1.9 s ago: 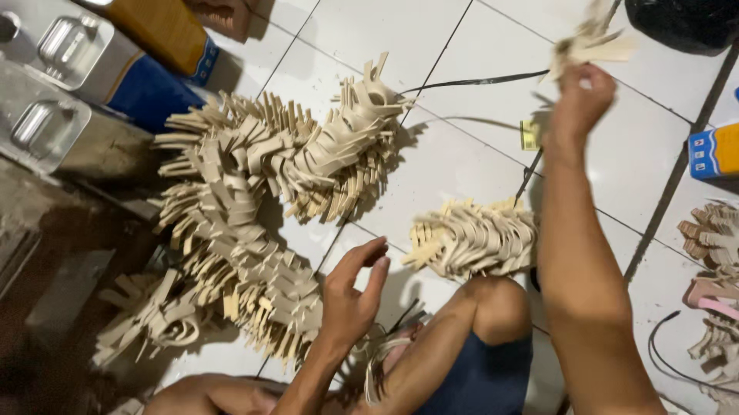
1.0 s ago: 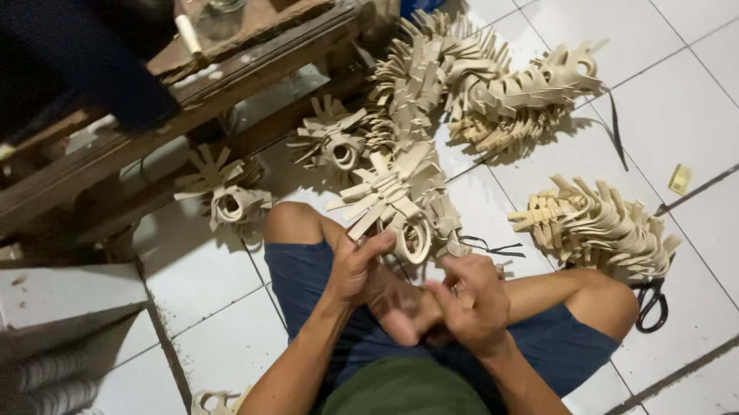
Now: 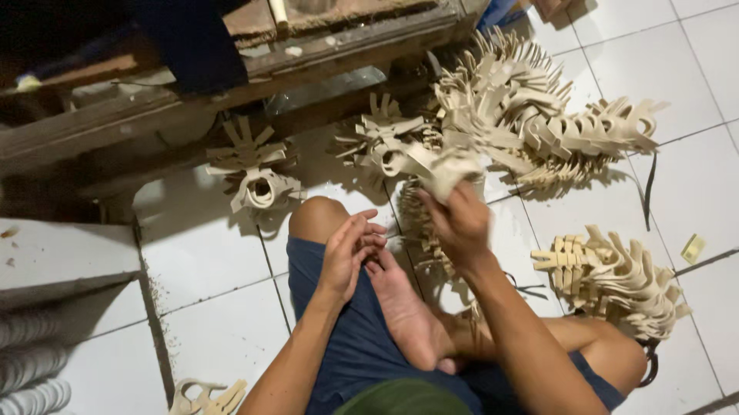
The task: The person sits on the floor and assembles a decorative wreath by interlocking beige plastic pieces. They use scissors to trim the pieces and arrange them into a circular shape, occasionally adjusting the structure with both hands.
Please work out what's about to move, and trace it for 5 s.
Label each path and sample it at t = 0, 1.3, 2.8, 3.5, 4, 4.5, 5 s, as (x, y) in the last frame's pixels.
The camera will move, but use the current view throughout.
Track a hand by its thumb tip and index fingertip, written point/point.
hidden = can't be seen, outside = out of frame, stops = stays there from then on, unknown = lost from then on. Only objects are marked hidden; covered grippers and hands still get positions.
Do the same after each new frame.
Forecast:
small bundle of beige strap pieces: (445, 171) (395, 145) stops
long garland of beige strap pieces on a black cord: (491, 98) (491, 98) (491, 98) (491, 98) (491, 98) (503, 103) (499, 111)
left hand: (361, 223)/(378, 216) (424, 246)/(415, 213) (482, 298)/(489, 286) (490, 295)/(504, 274) (483, 306)/(488, 293) (475, 309)/(474, 297) (468, 251)/(458, 246)
right hand: (422, 201)/(427, 192) (583, 319)/(588, 307) (516, 292)/(525, 275) (493, 293)/(484, 281) (650, 189)/(687, 180) (625, 190)/(621, 190) (555, 219)/(556, 223)

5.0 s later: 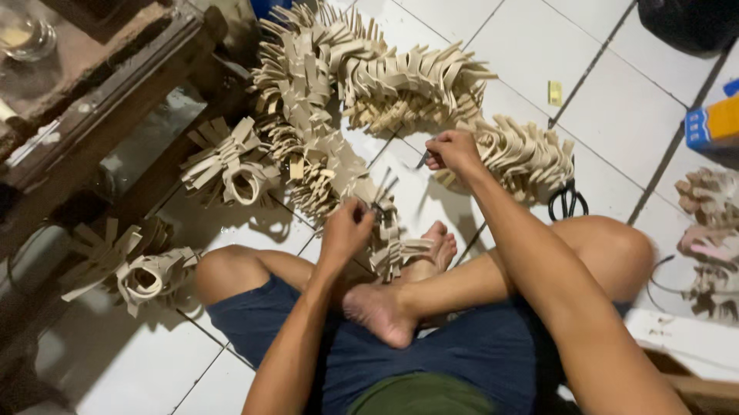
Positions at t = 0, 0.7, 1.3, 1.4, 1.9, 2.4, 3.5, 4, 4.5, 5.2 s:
long garland of beige strap pieces on a black cord: (318, 81) (322, 72) (326, 78) (320, 83) (325, 87) (324, 96) (328, 103) stops
thick stack of beige and yellow strap pieces: hidden hidden hidden hidden hidden hidden (439, 236) (423, 219) (429, 243) (392, 205)
left hand: (371, 213)/(362, 214) (360, 211)/(352, 211) (393, 239)/(388, 233) (402, 249)/(399, 235) (412, 259)/(411, 230) (354, 213)/(353, 181) (416, 267)/(417, 242) (412, 232)/(424, 228) (399, 236)/(410, 238) (366, 230)/(380, 232)
right hand: (425, 141)/(429, 144) (487, 175)/(489, 170) (483, 208)/(485, 205) (484, 211)/(488, 209) (464, 209)/(472, 209) (380, 233)/(367, 185) (470, 218)/(454, 218) (471, 235)/(464, 242) (450, 262)/(455, 233) (403, 245)/(401, 228)

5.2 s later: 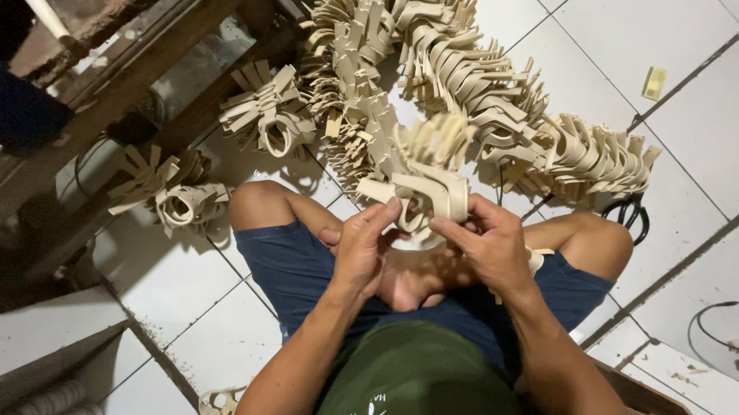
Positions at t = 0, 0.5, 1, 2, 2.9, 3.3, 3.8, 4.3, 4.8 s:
thick stack of beige and yellow strap pieces: (427, 184) (628, 173) (610, 203) (562, 191) (568, 211) (571, 196) (615, 190) (574, 186) (508, 180)
thin bunch of beige strap pieces: (531, 263) (528, 263) (514, 219) hidden (517, 213) hidden hidden hidden hidden
left hand: (395, 205)/(410, 209) (494, 242)/(498, 229) (489, 240)/(498, 221) (409, 195)/(408, 185) (484, 244)/(497, 203) (442, 212)/(449, 179) (391, 205)/(398, 190) (388, 194)/(393, 163) (387, 199)/(390, 180)
right hand: (429, 230)/(431, 211) (615, 225)/(618, 210) (610, 232)/(606, 228) (554, 223)/(554, 211) (531, 238)/(546, 224) (548, 226)/(571, 202) (594, 216)/(624, 194) (553, 218)/(576, 193) (487, 210)/(501, 195)

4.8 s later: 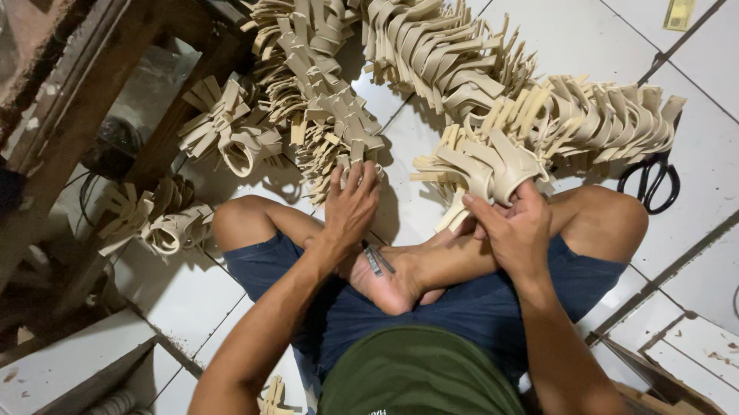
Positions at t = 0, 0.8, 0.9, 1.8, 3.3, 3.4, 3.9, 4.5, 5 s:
thick stack of beige and yellow strap pieces: (491, 161) (488, 176) (491, 175) (558, 170) (453, 160) (453, 163) (440, 161) (475, 158) (587, 155)
left hand: (371, 192)/(371, 172) (373, 182)/(371, 161) (374, 183)/(373, 161) (405, 220)/(412, 174) (425, 202)/(417, 144) (423, 198)/(420, 143) (421, 196)/(421, 148) (386, 188)/(395, 162) (374, 174)/(373, 172)
right hand: (470, 198)/(485, 178) (462, 210)/(476, 197) (463, 213)/(478, 198) (520, 210)/(546, 188) (425, 192)/(458, 145) (427, 192)/(457, 147) (422, 190)/(439, 144) (438, 188)/(461, 164) (542, 185)/(582, 166)

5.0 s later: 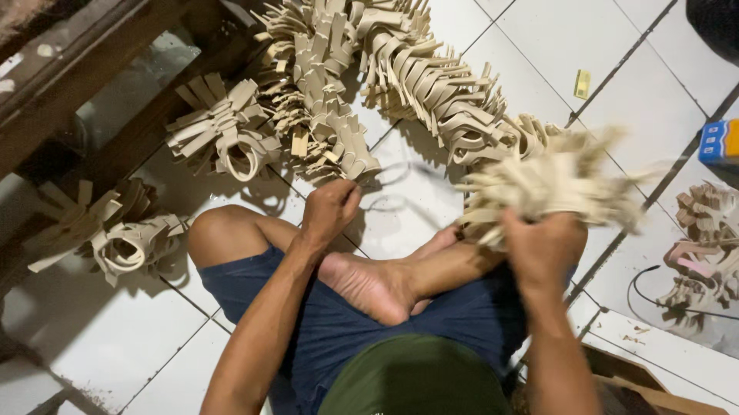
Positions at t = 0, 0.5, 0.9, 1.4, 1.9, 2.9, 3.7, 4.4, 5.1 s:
thick stack of beige and yellow strap pieces: (548, 184) (446, 150) (236, 259) (239, 273) (236, 268) (235, 260) (241, 257) (237, 254) (244, 246)
left hand: (358, 193)/(356, 193) (395, 240)/(398, 218) (230, 297)/(222, 281) (245, 322)/(236, 315) (239, 313)/(246, 307) (255, 286)/(256, 292) (233, 311)/(251, 289) (242, 302)/(278, 306) (269, 299)/(294, 292)
right hand: (514, 207)/(544, 193) (416, 204)/(446, 136) (275, 270)/(254, 247) (282, 302)/(266, 277) (264, 290)/(254, 278) (301, 256)/(280, 267) (269, 275)/(266, 262) (270, 310)/(251, 278) (269, 308)/(255, 270)

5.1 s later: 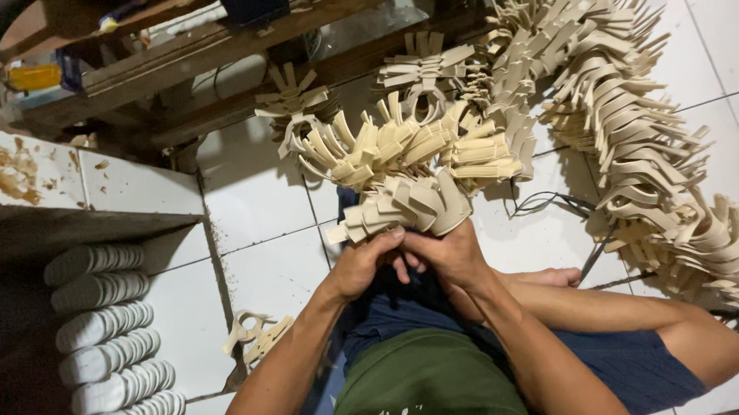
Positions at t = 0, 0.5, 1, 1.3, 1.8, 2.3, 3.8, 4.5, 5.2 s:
thick stack of beige and yellow strap pieces: (404, 179) (444, 172) (395, 238) (398, 221) (399, 207) (454, 175) (494, 158) (514, 153) (339, 128)
short stack of beige strap pieces: (298, 113) (298, 113) (298, 113) (298, 113) (298, 113) (298, 113) (298, 113) (309, 127) (271, 168)
left hand: (396, 233)/(415, 241) (418, 243)/(420, 222) (398, 166)/(394, 217) (392, 129)/(400, 177) (380, 109)/(397, 169) (431, 244)/(431, 194) (473, 258)/(474, 193) (341, 156)/(331, 138) (311, 182)/(299, 162)
right hand: (399, 236)/(402, 202) (424, 214)/(430, 172) (461, 224)/(437, 231) (474, 202)/(445, 208) (480, 180)/(444, 189) (457, 205)/(451, 198) (462, 215)/(476, 188) (470, 200)/(485, 187) (353, 163)/(355, 166)

